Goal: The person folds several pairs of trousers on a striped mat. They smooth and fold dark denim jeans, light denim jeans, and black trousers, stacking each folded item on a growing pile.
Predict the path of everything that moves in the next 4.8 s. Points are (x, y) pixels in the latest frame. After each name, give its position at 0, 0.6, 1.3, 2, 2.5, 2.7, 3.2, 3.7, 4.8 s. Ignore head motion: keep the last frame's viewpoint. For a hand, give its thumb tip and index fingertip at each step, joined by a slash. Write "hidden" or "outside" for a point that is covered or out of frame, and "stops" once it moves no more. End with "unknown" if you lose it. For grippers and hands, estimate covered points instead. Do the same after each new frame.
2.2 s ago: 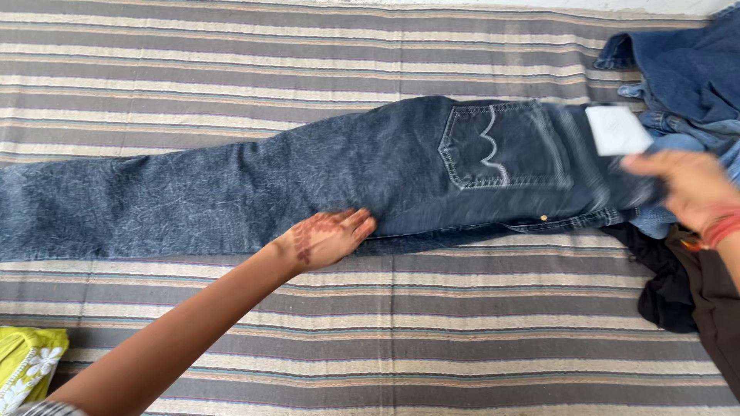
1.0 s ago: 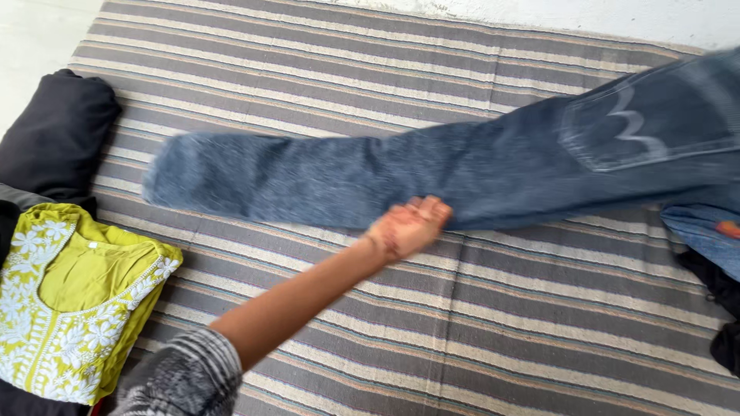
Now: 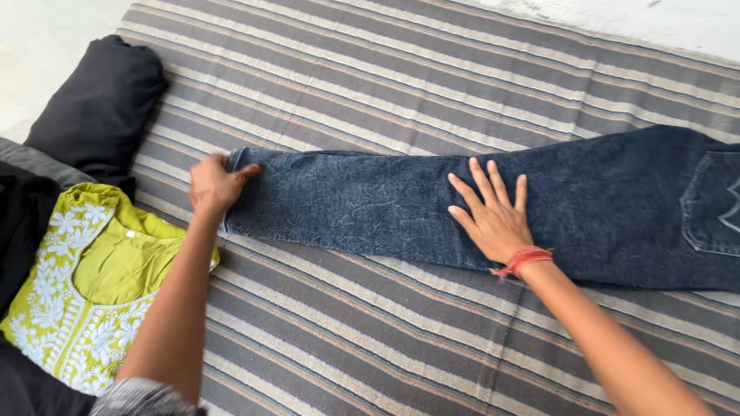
dark denim jeans: (555, 210) (551, 214) (536, 212) (546, 215) (548, 205) (529, 211) (544, 214) (538, 220) (573, 220)
left hand: (259, 169)/(232, 172) (315, 112)/(324, 94) (238, 125)/(244, 138) (262, 186)/(233, 142) (345, 190)/(332, 151) (320, 180)/(289, 142) (257, 182)/(265, 185) (322, 164)/(320, 158) (393, 256)/(426, 237)
right hand: (451, 210)/(450, 177) (411, 170)/(412, 152) (391, 144)/(360, 140) (435, 207)/(437, 175) (424, 205)/(425, 168) (528, 184)/(552, 147) (565, 206)/(585, 170) (554, 195)/(556, 180) (471, 211)/(465, 215)

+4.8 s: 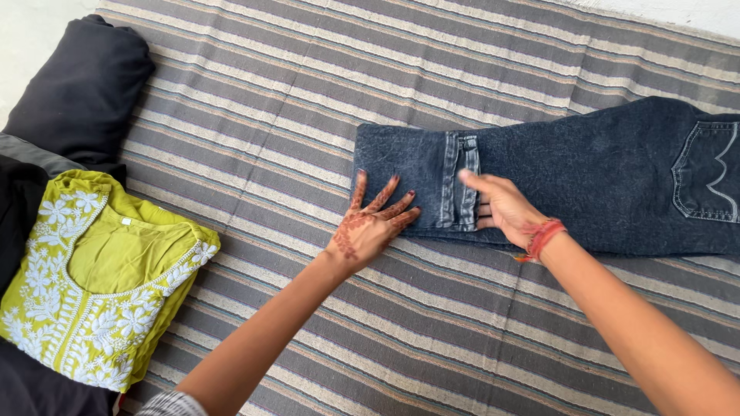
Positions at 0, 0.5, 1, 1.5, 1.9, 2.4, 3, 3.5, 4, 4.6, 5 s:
dark denim jeans: (561, 185) (565, 187) (568, 191) (549, 186) (470, 193) (509, 193) (518, 186) (526, 189) (525, 185) (490, 199) (472, 211)
left hand: (388, 227)/(420, 208) (423, 208)/(420, 153) (391, 170)/(355, 150) (376, 183)/(342, 175) (276, 205)/(243, 195) (402, 201)/(362, 166) (438, 243)/(434, 176) (436, 245)/(430, 183) (385, 179)/(339, 152) (344, 221)/(328, 232) (327, 221)/(296, 188)
right hand: (464, 181)/(458, 187) (469, 159)/(503, 127) (449, 165)/(465, 130) (427, 173)/(446, 136) (353, 229)/(351, 190) (418, 156)/(394, 173) (448, 166)/(443, 185) (423, 189)/(436, 148) (419, 197)/(433, 157) (386, 247)/(387, 206) (573, 179)/(600, 153)

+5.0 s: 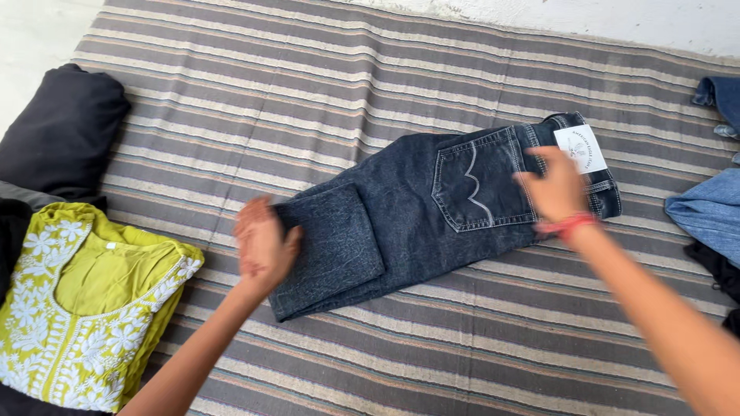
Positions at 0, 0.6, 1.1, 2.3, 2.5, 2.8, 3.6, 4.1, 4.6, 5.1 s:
dark denim jeans: (434, 214) (405, 212) (372, 240) (376, 231) (375, 234) (380, 231) (423, 213) (430, 214) (430, 216) (440, 164)
left hand: (302, 229)/(271, 200) (488, 245)/(479, 190) (381, 178)/(408, 177) (434, 187)/(432, 143) (424, 189)/(418, 146) (284, 222)/(237, 222) (482, 206)/(438, 192) (474, 237)/(471, 170) (467, 240)/(472, 151) (351, 141)/(344, 117)
right hand: (514, 179)/(533, 155) (566, 188)/(568, 182) (415, 261)/(424, 228) (393, 228)/(396, 193) (395, 229)/(395, 194) (386, 248)/(384, 208) (471, 161)/(447, 173) (475, 173)/(484, 164) (471, 175)/(478, 191) (453, 197)/(461, 156)

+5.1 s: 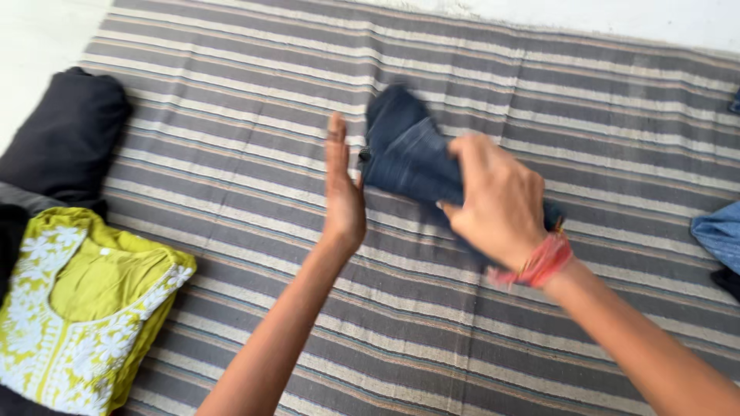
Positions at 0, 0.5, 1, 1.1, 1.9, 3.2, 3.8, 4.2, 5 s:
dark denim jeans: (434, 168) (441, 245) (429, 241) (428, 239) (437, 244) (401, 261) outside outside outside
left hand: (338, 144)/(336, 118) (403, 224)/(365, 187) (382, 177)/(370, 179) (382, 178)/(372, 178) (429, 246)/(403, 203) (341, 282)/(346, 287) outside outside outside
right hand: (448, 203)/(456, 159) (425, 313)/(430, 291) (453, 231)/(460, 195) (453, 232)/(459, 195) (451, 241)/(459, 201) (455, 252)/(462, 255) outside/(16, 201) outside outside/(3, 170)

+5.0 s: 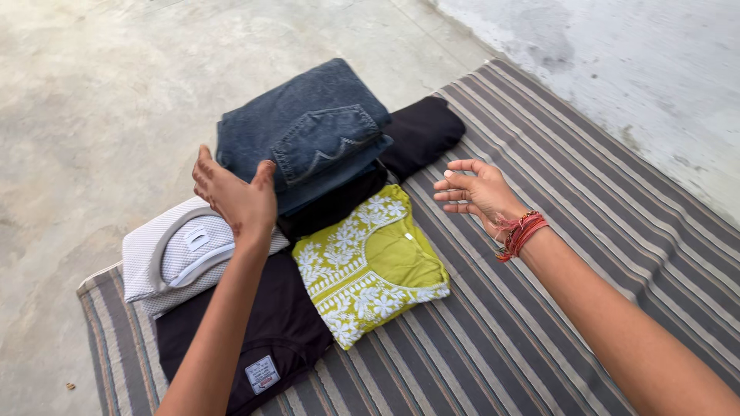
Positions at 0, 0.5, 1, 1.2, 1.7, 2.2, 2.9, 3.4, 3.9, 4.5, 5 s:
left hand: (275, 164)/(210, 146) (627, 330)/(652, 292) outside outside outside outside outside outside outside outside outside
right hand: (449, 173)/(449, 167) (666, 268)/(647, 259) outside outside outside unknown

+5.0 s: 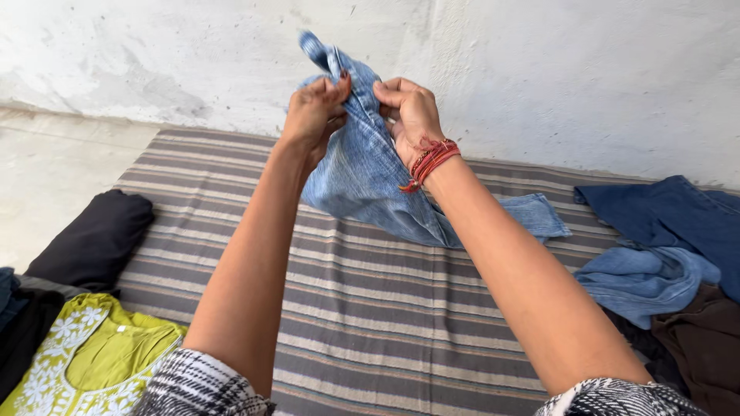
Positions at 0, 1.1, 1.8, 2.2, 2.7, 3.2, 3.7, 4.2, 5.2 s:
light denim jeans: (364, 168) (406, 243) (432, 193) (434, 167) (465, 255) (445, 248) (441, 243) (469, 219) (420, 173)
left hand: (345, 81)/(334, 97) (412, 186)/(436, 158) (287, 113)/(282, 105) (240, 60)/(233, 63) (279, 216)/(282, 207) (365, 268)/(366, 240) (404, 271)/(380, 248) (410, 181)/(412, 190) (444, 206)/(426, 206)
right hand: (378, 88)/(378, 93) (432, 188)/(426, 165) (484, 154)/(494, 127) (502, 144)/(502, 135) (579, 246)/(591, 229) (520, 234)/(521, 234) (471, 262)/(493, 261) (520, 207)/(513, 210) (460, 218)/(456, 220)

